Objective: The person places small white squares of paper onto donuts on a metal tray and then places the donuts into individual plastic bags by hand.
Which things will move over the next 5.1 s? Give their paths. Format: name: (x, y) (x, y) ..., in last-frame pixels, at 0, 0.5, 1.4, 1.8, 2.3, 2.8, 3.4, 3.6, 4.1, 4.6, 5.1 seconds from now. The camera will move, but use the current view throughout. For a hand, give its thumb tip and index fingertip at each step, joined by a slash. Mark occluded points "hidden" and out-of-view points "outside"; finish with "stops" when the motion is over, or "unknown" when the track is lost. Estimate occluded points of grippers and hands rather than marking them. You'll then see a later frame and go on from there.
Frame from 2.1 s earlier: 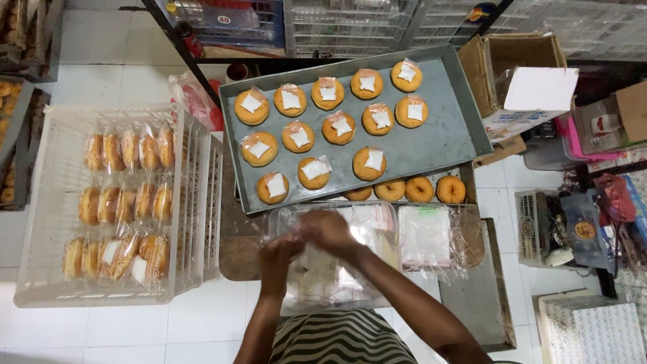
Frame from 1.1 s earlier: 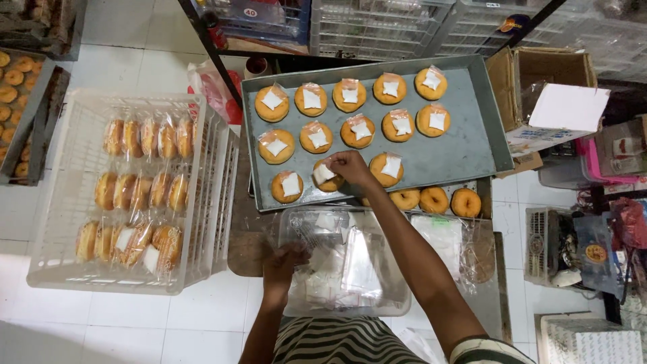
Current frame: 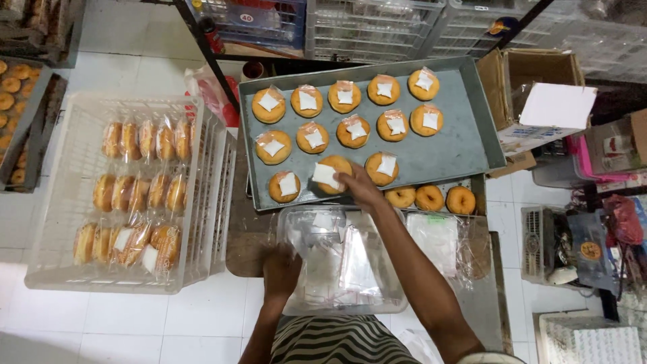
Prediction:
golden ring donut: (334, 175) (327, 260) (337, 251) (328, 246) (335, 249) (328, 262) (333, 250) (335, 243) (347, 257) (346, 259) (347, 271)
small white square sachet: (326, 175) (326, 262) (327, 248) (324, 244) hidden hidden hidden hidden hidden hidden hidden
clear plastic bag: (289, 241) (313, 244) (324, 244) (323, 244) (335, 247) (328, 259) (333, 241) (335, 237) (345, 244) (345, 250) (347, 263)
left hand: (297, 256)/(295, 257) (307, 254)/(306, 240) (336, 260)/(340, 246) (346, 270)/(350, 255) (328, 240)/(335, 231) (324, 231)/(336, 230) (316, 235)/(325, 218) (293, 228)/(313, 213) (306, 226)/(323, 206) (311, 237)/(327, 208) (329, 248)/(344, 227)
right hand: (336, 176)/(337, 162) (337, 266)/(323, 248) (339, 260)/(331, 254) (339, 253)/(330, 250) (341, 263)/(335, 252) (330, 276)/(329, 255) (350, 230)/(343, 208) (367, 221)/(347, 214) (384, 208)/(364, 224) (389, 209)/(388, 200) (348, 224)/(351, 224)

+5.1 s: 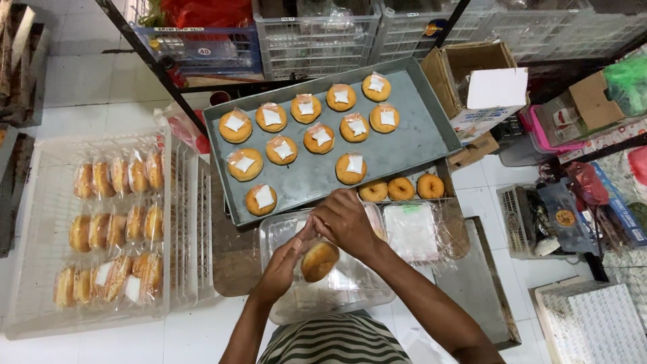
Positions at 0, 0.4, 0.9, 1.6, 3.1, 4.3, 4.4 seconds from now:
golden ring donut: (319, 261) (315, 263) (303, 256) (311, 252) (66, 272) (71, 285) (71, 285)
clear plastic bag: (318, 254) (313, 256) (299, 250) (307, 249) (65, 268) (71, 283) (71, 283)
left hand: (300, 243)/(313, 222) (279, 241)/(292, 216) (253, 234)/(266, 206) (265, 258)/(277, 266) (71, 294)/(48, 269) (341, 240)/(343, 226) (338, 237)/(339, 225)
right hand: (314, 217)/(315, 216) (361, 175)/(359, 174) (315, 228)/(325, 248) (330, 218)/(332, 227) (312, 240)/(306, 247) (405, 246)/(400, 243) (410, 253)/(409, 250)

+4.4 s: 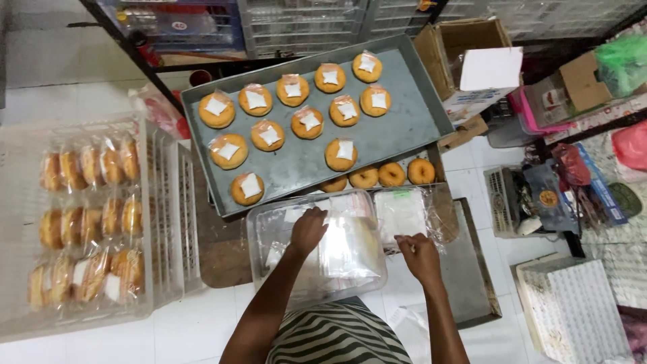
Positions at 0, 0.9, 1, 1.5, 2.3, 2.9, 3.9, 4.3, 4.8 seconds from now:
clear plastic bag: hidden hidden hidden (334, 234) (323, 223) (304, 219) (289, 221) (275, 230) (270, 237)
left hand: (326, 226)/(326, 213) (326, 222)/(324, 224) (326, 220)/(324, 223) (314, 220)/(318, 211) (287, 208)/(305, 215) (293, 231)/(306, 223) (286, 221)/(287, 232) (282, 227)/(250, 201) (275, 235)/(280, 232)
right hand: (398, 242)/(397, 238) (361, 228)/(358, 215) (347, 229)/(345, 209) (336, 207)/(343, 211) (340, 206)/(342, 212) (296, 230)/(301, 219) (371, 209)/(366, 205) (415, 217)/(434, 196) (356, 148)/(353, 136)

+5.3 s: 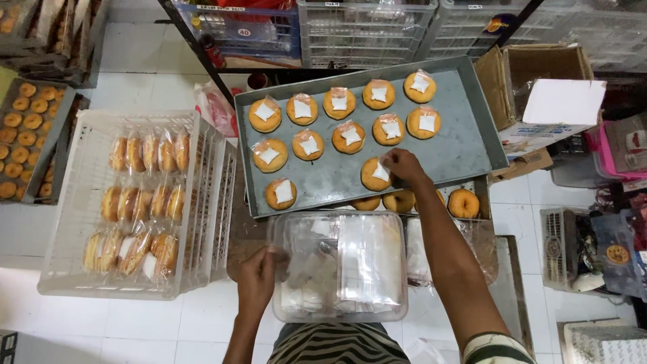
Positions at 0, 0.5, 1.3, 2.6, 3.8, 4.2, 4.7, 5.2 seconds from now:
golden ring donut: (376, 174) (376, 174) (375, 177) (332, 271) (349, 269) (344, 268) (336, 257) (333, 254)
small white square sachet: (381, 171) (379, 168) (370, 179) (328, 273) (343, 268) (337, 263) (330, 257) (330, 254)
clear plastic bag: (286, 258) (296, 256) (300, 256) (316, 246) (334, 251) (325, 246) (327, 252) (325, 254)
left hand: (273, 252)/(284, 256) (286, 256)/(291, 248) (295, 259)/(296, 259) (319, 254)/(312, 236) (338, 263)/(338, 254) (345, 272)/(346, 258) (348, 270)/(354, 257) (357, 278)/(366, 267)
right hand: (385, 162)/(389, 161) (383, 161)/(387, 162) (379, 174)/(386, 164) (344, 270)/(337, 258) (347, 271)/(346, 255) (339, 275)/(340, 258) (344, 265)/(341, 260) (358, 254)/(340, 250)

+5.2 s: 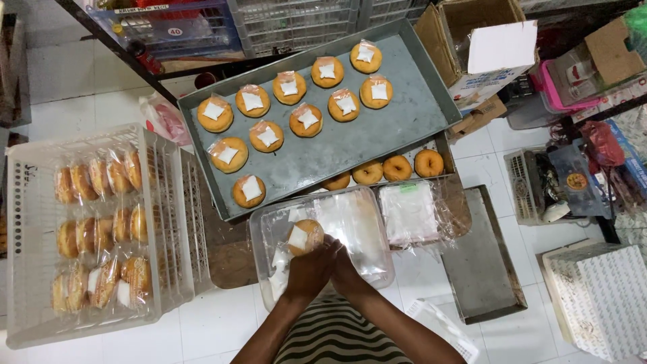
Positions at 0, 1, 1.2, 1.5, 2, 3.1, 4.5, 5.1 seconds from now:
golden ring donut: (305, 238) (303, 251) (300, 259) (300, 255) (301, 244) (295, 247) (301, 272) (292, 264)
clear plastic bag: (299, 241) (299, 251) (297, 256) (300, 251) (299, 232) (296, 238) (297, 265) (288, 258)
left hand: (334, 256)/(340, 244) (297, 233)/(308, 229) (293, 223)/(307, 219) (228, 207)/(266, 191) (283, 234)/(294, 220) (244, 231)/(260, 206) (257, 246)/(280, 223) (241, 239)/(267, 216)
right hand: (332, 234)/(314, 233) (335, 262)/(325, 210) (324, 267)/(305, 234) (309, 251)/(304, 235) (318, 227)/(309, 206) (333, 209)/(333, 239) (362, 174)/(360, 173) (310, 236)/(297, 235)

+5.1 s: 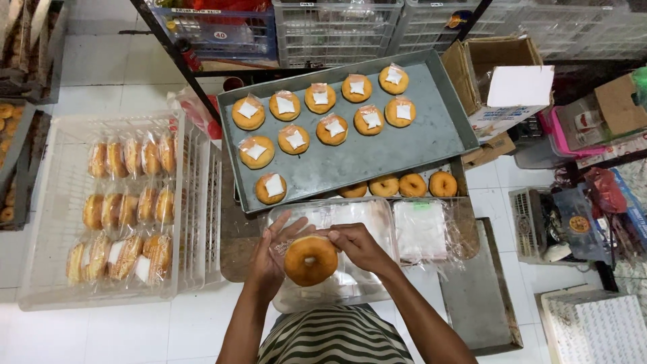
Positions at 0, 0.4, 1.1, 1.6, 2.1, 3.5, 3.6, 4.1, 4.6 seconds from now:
golden ring donut: (310, 260) (321, 258) (326, 268) (338, 255) (326, 264) (312, 264) (295, 264) (43, 253) (69, 257)
clear plastic bag: (307, 254) (319, 252) (323, 263) (336, 252) (328, 259) (312, 258) (294, 260) (42, 250) (68, 254)
left hand: (266, 229)/(291, 212) (295, 246)/(305, 227) (287, 273)/(286, 281) (283, 276)/(293, 275) (325, 274)/(330, 250) (311, 272)/(317, 256) (300, 270)/(304, 253) (51, 268)/(28, 244) (75, 261)/(48, 259)
right hand: (330, 235)/(317, 233) (345, 225)/(328, 225) (364, 239)/(358, 242) (361, 237)/(375, 239) (347, 228)/(362, 242) (321, 233)/(321, 232) (328, 221)/(320, 218) (344, 229)/(334, 229) (347, 235)/(337, 236)

